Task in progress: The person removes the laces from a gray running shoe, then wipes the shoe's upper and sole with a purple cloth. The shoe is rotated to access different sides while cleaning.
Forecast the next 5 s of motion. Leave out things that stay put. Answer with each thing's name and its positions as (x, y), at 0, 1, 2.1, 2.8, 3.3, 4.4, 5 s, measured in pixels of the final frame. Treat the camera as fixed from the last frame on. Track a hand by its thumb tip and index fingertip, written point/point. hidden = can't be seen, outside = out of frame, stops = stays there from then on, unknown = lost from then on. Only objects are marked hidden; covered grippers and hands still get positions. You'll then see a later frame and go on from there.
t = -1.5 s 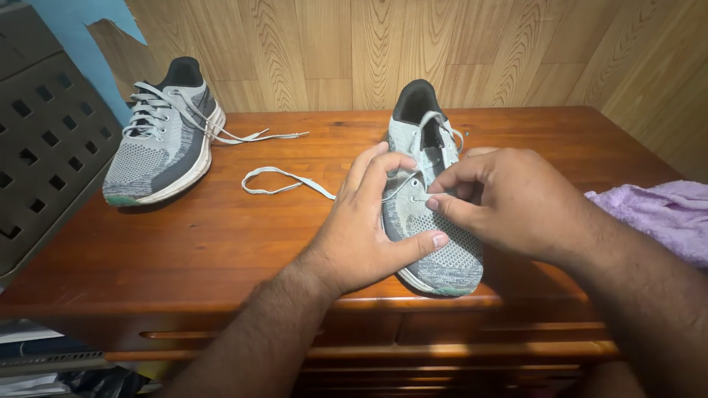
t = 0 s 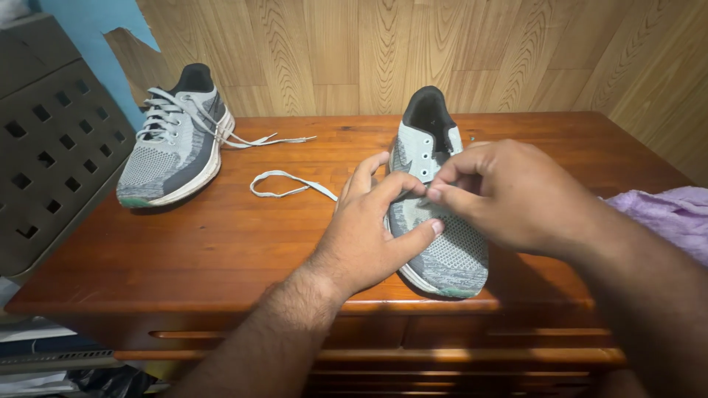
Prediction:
light gray shoelace: (429, 190) (431, 197) (453, 206) (474, 193) (428, 194) (443, 189) (493, 187)
right hand: (439, 199)/(443, 202) (448, 205)/(450, 206) (448, 190)/(450, 194) (568, 142)/(562, 151) (425, 199)/(437, 189) (430, 198)/(435, 183) (533, 184)/(522, 190)

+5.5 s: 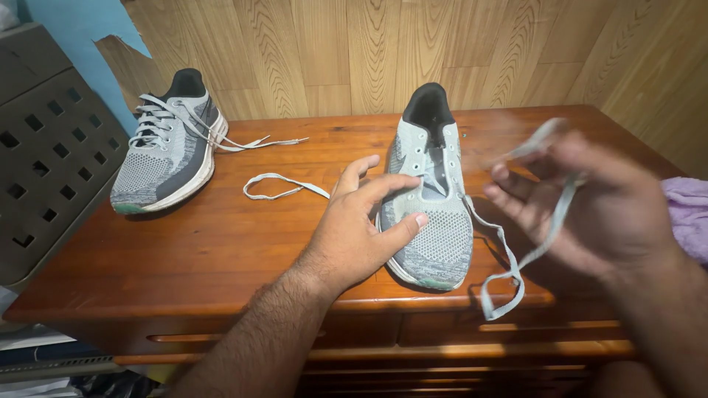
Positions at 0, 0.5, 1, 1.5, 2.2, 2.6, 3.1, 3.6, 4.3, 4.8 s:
light gray shoelace: (507, 243) (495, 236) (491, 248) (491, 248) (491, 248) (491, 248) (342, 175) (297, 204) (262, 200) (273, 187)
left hand: (423, 224)/(417, 185) (422, 223)/(417, 183) (422, 223)/(418, 184) (421, 224)/(417, 184) (422, 224)/(416, 184) (414, 214)/(407, 182) (303, 177)/(307, 170) (396, 203)/(390, 199) (370, 186)/(360, 172) (261, 184)/(254, 187)
right hand: (562, 143)/(543, 149) (508, 174)/(498, 187) (455, 154)/(463, 114) (442, 158)/(453, 125) (470, 138)/(472, 112) (447, 191)/(468, 145) (435, 213)/(442, 164) stops

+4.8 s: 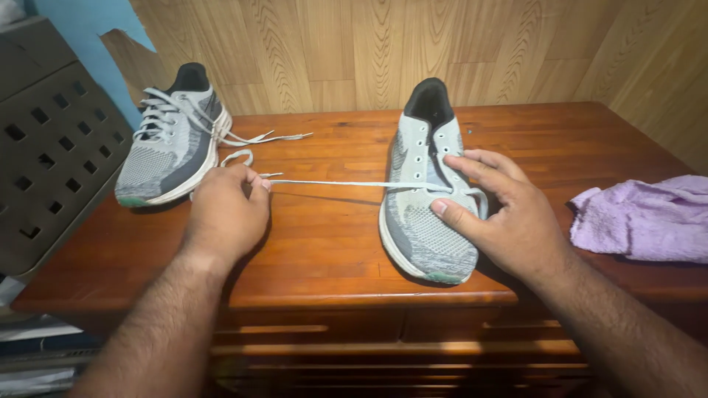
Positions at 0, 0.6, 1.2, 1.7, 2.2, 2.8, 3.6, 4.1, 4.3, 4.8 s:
gray running shoe: (427, 189) (428, 188) (427, 186) (445, 175) (423, 173) (416, 179) (436, 182) (417, 180) (409, 185) (427, 183)
light gray shoelace: (277, 181) (237, 194) (220, 202) stops
purple cloth: (642, 219) (642, 219) (642, 219) (642, 219) (642, 219) (623, 214) (582, 138) (400, 157) (439, 147) (482, 128)
left hand: (265, 179)/(257, 182) (354, 186)/(348, 187) (348, 180)/(308, 156) (361, 211)/(348, 171) (365, 164)/(331, 131) (411, 150)/(423, 122) (382, 163)/(376, 160) (373, 160)/(381, 162) (377, 157)/(383, 164) (382, 159)/(383, 168)
right hand: (439, 212)/(448, 165) (437, 211)/(448, 164) (437, 204)/(449, 163) (527, 164)/(541, 137) (497, 212)/(504, 172) (572, 220)/(614, 182) (566, 146)/(583, 110) (397, 180)/(396, 142) (436, 159)/(438, 139) (486, 134)/(489, 115)

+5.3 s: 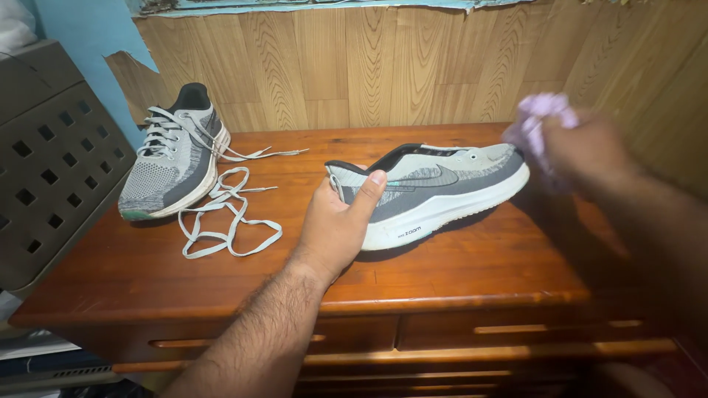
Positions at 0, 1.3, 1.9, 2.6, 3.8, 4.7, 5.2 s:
gray running shoe: (426, 191) (426, 188) (410, 191) (426, 188) (411, 185) (435, 186) (410, 182)
purple cloth: (540, 130) (521, 128) (405, 173) (495, 125) (449, 131) (550, 147) (545, 188)
left hand: (380, 175)/(377, 179) (385, 176)/(377, 177) (374, 171)/(377, 176) (386, 175)/(380, 177) (373, 162)/(377, 175) (381, 175)/(337, 148) (389, 189)/(362, 164)
right hand: (537, 115)/(521, 114) (528, 129)/(521, 116) (411, 198)/(400, 157) (501, 131)/(496, 120) (455, 138)/(454, 129) (566, 136)/(545, 121) (572, 163)/(542, 163)

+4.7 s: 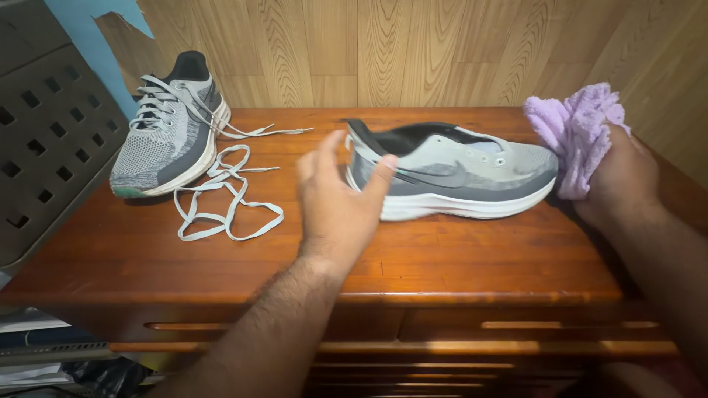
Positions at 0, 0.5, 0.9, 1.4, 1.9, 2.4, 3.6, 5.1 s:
gray running shoe: (451, 175) (423, 169) (428, 166) (415, 143) (405, 139) (406, 126) (446, 134) (436, 139)
purple cloth: (577, 135) (568, 179) (495, 194) (688, 137) (471, 134) (671, 146) (394, 135) (532, 101)
left hand: (392, 160)/(346, 130) (400, 176)/(372, 148) (471, 270)/(474, 194) (420, 214)/(417, 180) (413, 212)/(401, 165) (391, 172)/(365, 140) (377, 160)/(366, 146) (382, 156)/(372, 151)
right hand: (596, 123)/(572, 106) (601, 153)/(566, 152) (494, 202)/(488, 179) (617, 140)/(614, 127) (475, 140)/(468, 133) (676, 145)/(666, 126) (406, 155)/(396, 118) (533, 100)/(533, 103)

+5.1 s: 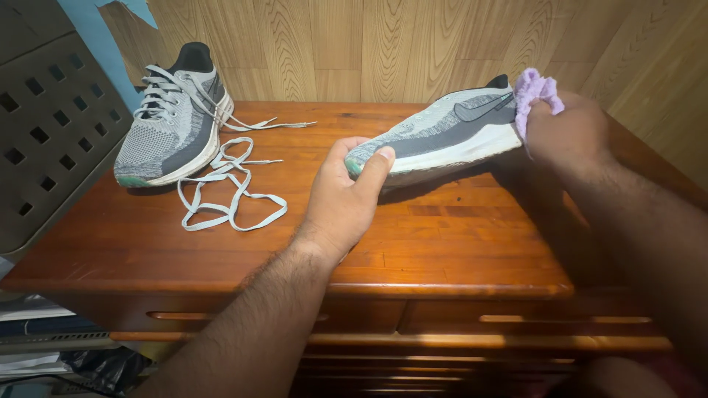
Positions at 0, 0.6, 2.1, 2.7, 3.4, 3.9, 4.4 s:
gray running shoe: (440, 135) (442, 134) (464, 140) (457, 152) (448, 158) (472, 127) (443, 134)
purple cloth: (534, 99) (568, 91) (416, 143) (561, 105) (491, 114) (432, 148) (445, 132)
left hand: (386, 151)/(377, 146) (381, 148)/(377, 147) (406, 178)/(398, 152) (406, 183)/(395, 147) (407, 187)/(403, 159) (402, 169)/(390, 143) (395, 165)/(387, 152)
right hand: (536, 99)/(535, 102) (570, 86)/(556, 101) (428, 164)/(413, 133) (566, 117)/(576, 95) (506, 156)/(508, 112) (457, 182)/(455, 138) (471, 167)/(460, 127)

